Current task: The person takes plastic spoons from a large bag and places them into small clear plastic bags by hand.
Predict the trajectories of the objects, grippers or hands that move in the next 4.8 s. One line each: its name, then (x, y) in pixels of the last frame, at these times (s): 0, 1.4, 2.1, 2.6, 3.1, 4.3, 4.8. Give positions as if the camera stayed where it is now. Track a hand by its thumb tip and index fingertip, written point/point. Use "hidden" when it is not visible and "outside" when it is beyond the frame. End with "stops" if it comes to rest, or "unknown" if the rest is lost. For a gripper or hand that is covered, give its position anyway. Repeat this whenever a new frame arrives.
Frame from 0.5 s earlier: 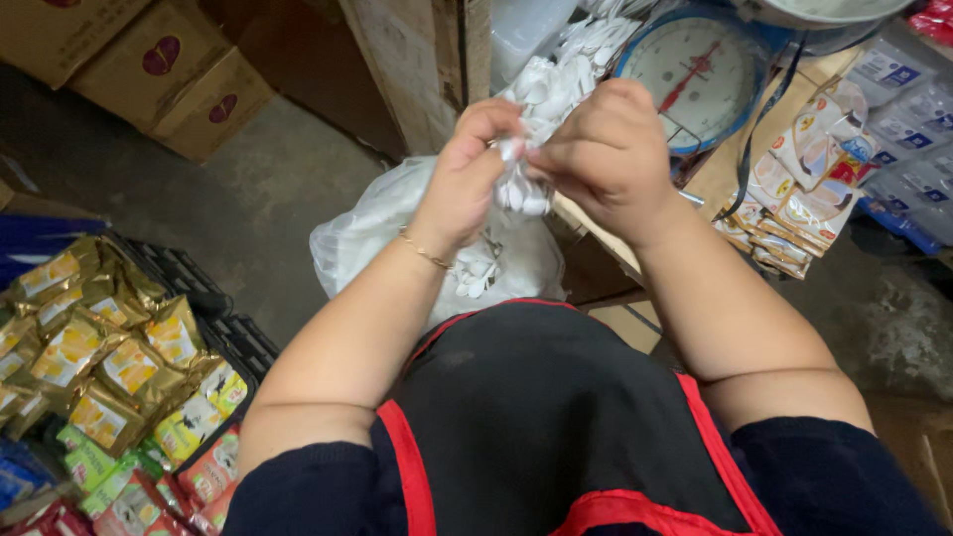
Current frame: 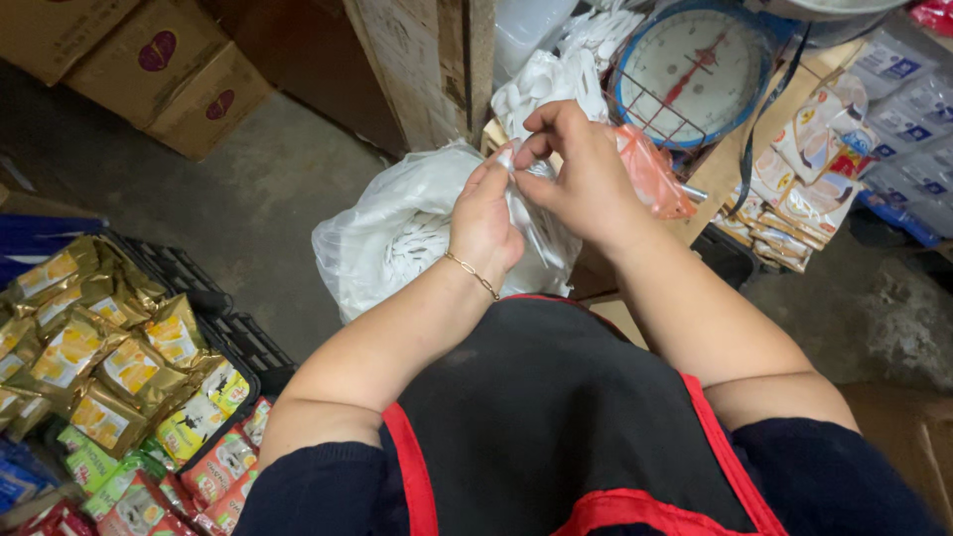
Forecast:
small clear bag of white plastic spoons: (539, 226) (546, 225) (533, 252) hidden hidden hidden hidden
empty small clear plastic bag: hidden hidden hidden hidden hidden (618, 167) (678, 92)
left hand: (502, 158)/(515, 145) (532, 188)/(549, 168) (529, 242)/(531, 219) (452, 255)/(438, 217) (479, 274)/(473, 240) (491, 280)/(494, 250) (529, 239)/(532, 195)
right hand: (518, 177)/(535, 126) (545, 203)/(546, 192) (542, 226)/(530, 212) (662, 36)/(670, 46) (635, 184)/(631, 155) (643, 194)/(651, 187) (747, 94)/(743, 105)

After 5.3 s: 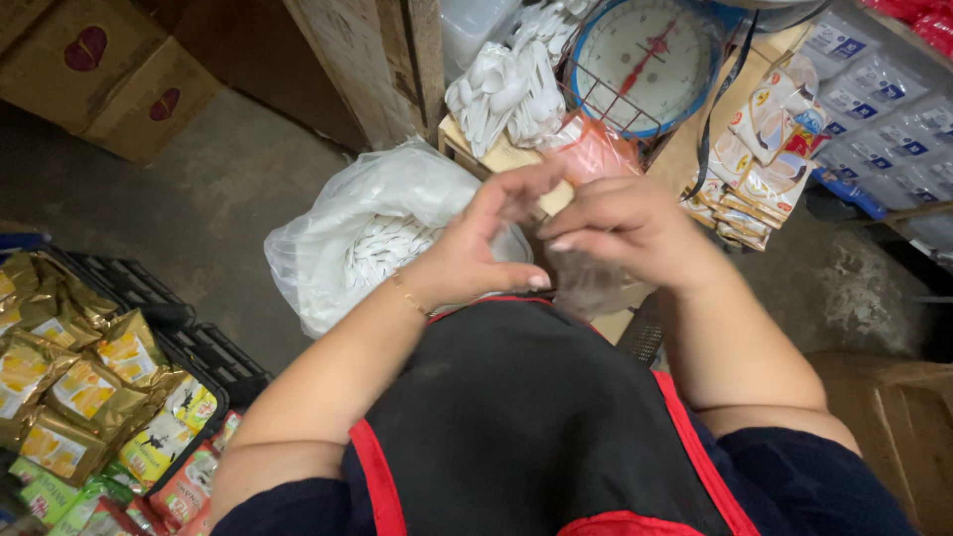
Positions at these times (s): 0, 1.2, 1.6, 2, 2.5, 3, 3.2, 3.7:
empty small clear plastic bag: (584, 277) (629, 186) (573, 173) (522, 219) (515, 217) (519, 217) (529, 228) (527, 230)
left hand: (541, 273)/(542, 232) (416, 229)/(420, 222) (433, 207)/(423, 207) (491, 226)/(482, 225) (486, 225)/(475, 212) (486, 236)/(477, 221) (504, 261)/(498, 231) (497, 255)/(500, 229)
right hand: (562, 241)/(557, 230) (701, 144)/(697, 162) (646, 156)/(672, 145) (536, 226)/(547, 220) (546, 234)/(554, 199) (546, 235)/(550, 196) (549, 225)/(553, 190) (549, 224)/(556, 192)

